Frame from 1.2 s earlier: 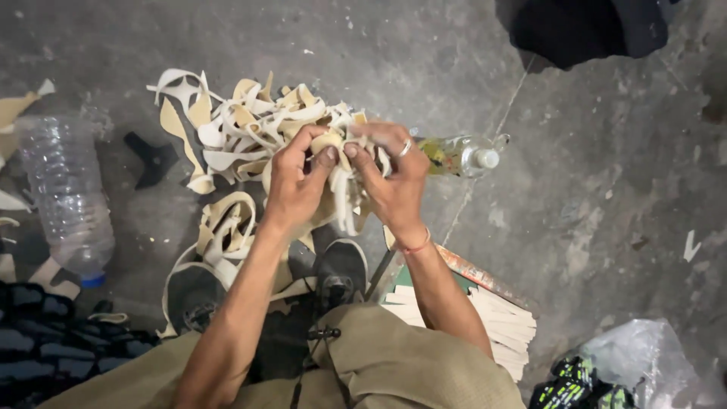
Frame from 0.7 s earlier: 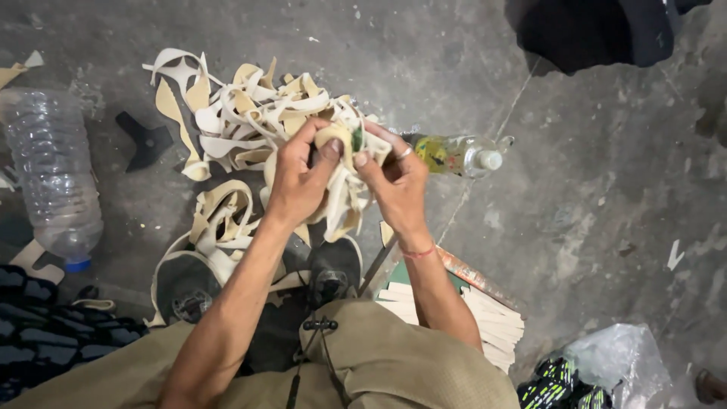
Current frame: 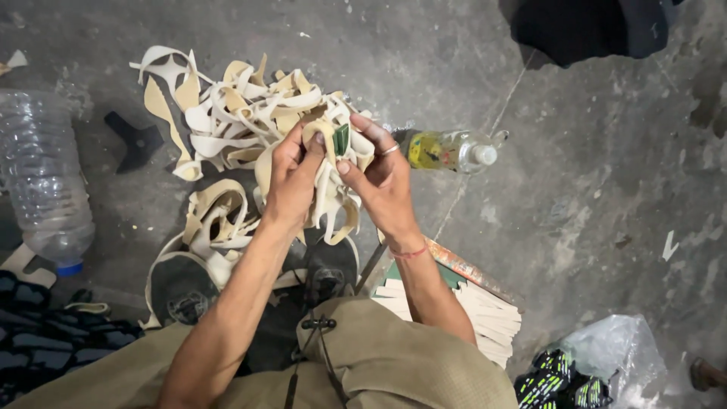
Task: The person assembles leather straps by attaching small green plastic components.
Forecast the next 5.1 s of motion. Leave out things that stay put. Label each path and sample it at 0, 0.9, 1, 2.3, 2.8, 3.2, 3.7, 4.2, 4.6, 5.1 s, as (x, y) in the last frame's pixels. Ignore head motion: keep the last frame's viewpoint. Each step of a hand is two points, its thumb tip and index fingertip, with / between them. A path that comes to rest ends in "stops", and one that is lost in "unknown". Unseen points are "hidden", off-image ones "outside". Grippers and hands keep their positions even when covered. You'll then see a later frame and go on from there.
small green plastic piece: (341, 140) (330, 123) (337, 130) (321, 133) (317, 131) (314, 130) (317, 131) (320, 132) (307, 138) (302, 139)
bunch of cream leather straps: (332, 180) (330, 179) (332, 181) (311, 177) (327, 187) (310, 177) (319, 177) (309, 181) (300, 184) (310, 175)
left hand: (322, 133)/(333, 116) (320, 134)/(340, 115) (317, 133)/(339, 121) (298, 121)/(322, 148) (311, 135)/(338, 140) (287, 116)/(311, 137) (296, 126)/(327, 128) (287, 123)/(320, 131) (280, 124)/(310, 131) (284, 125)/(320, 133)
right hand: (338, 165)/(353, 119) (343, 162)/(361, 126) (350, 165)/(362, 128) (329, 171)/(322, 150) (348, 133)/(349, 120) (326, 163)/(326, 147) (337, 131)/(344, 125) (331, 155)/(334, 149) (321, 167)/(319, 157) (331, 138)/(333, 126)

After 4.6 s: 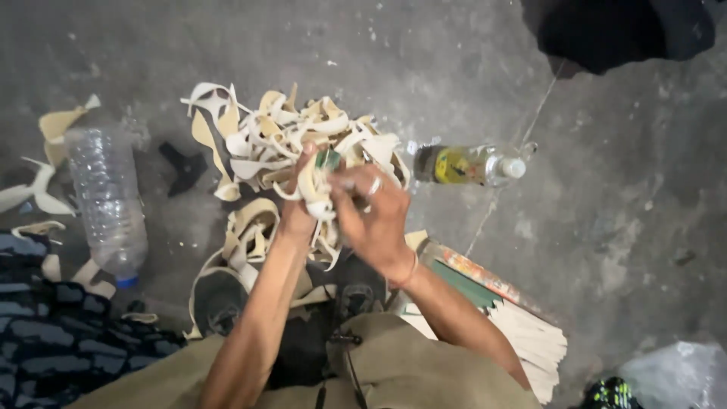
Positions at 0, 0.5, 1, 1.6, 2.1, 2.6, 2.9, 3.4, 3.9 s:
small green plastic piece: (327, 160) (322, 161) (317, 162) (319, 163) (295, 129) (294, 139) (294, 144) (293, 153) (290, 149)
bunch of cream leather straps: (319, 202) (329, 194) (315, 201) (317, 202) (334, 158) (334, 178) (341, 182) (339, 163) (338, 173)
left hand: (302, 149)/(329, 154) (307, 149)/(339, 156) (303, 147)/(314, 171) (300, 157)/(326, 168) (282, 135)/(297, 137) (291, 164)/(283, 154) (297, 167)/(291, 160) (287, 157)/(294, 146) (275, 147)/(298, 142)
right hand: (337, 185)/(334, 175) (346, 158)/(347, 147) (334, 221)/(334, 214) (342, 216)/(347, 208) (372, 200)/(378, 169) (360, 206)/(363, 193) (343, 206)/(339, 195) (374, 177)/(377, 176) (367, 186)/(377, 183)

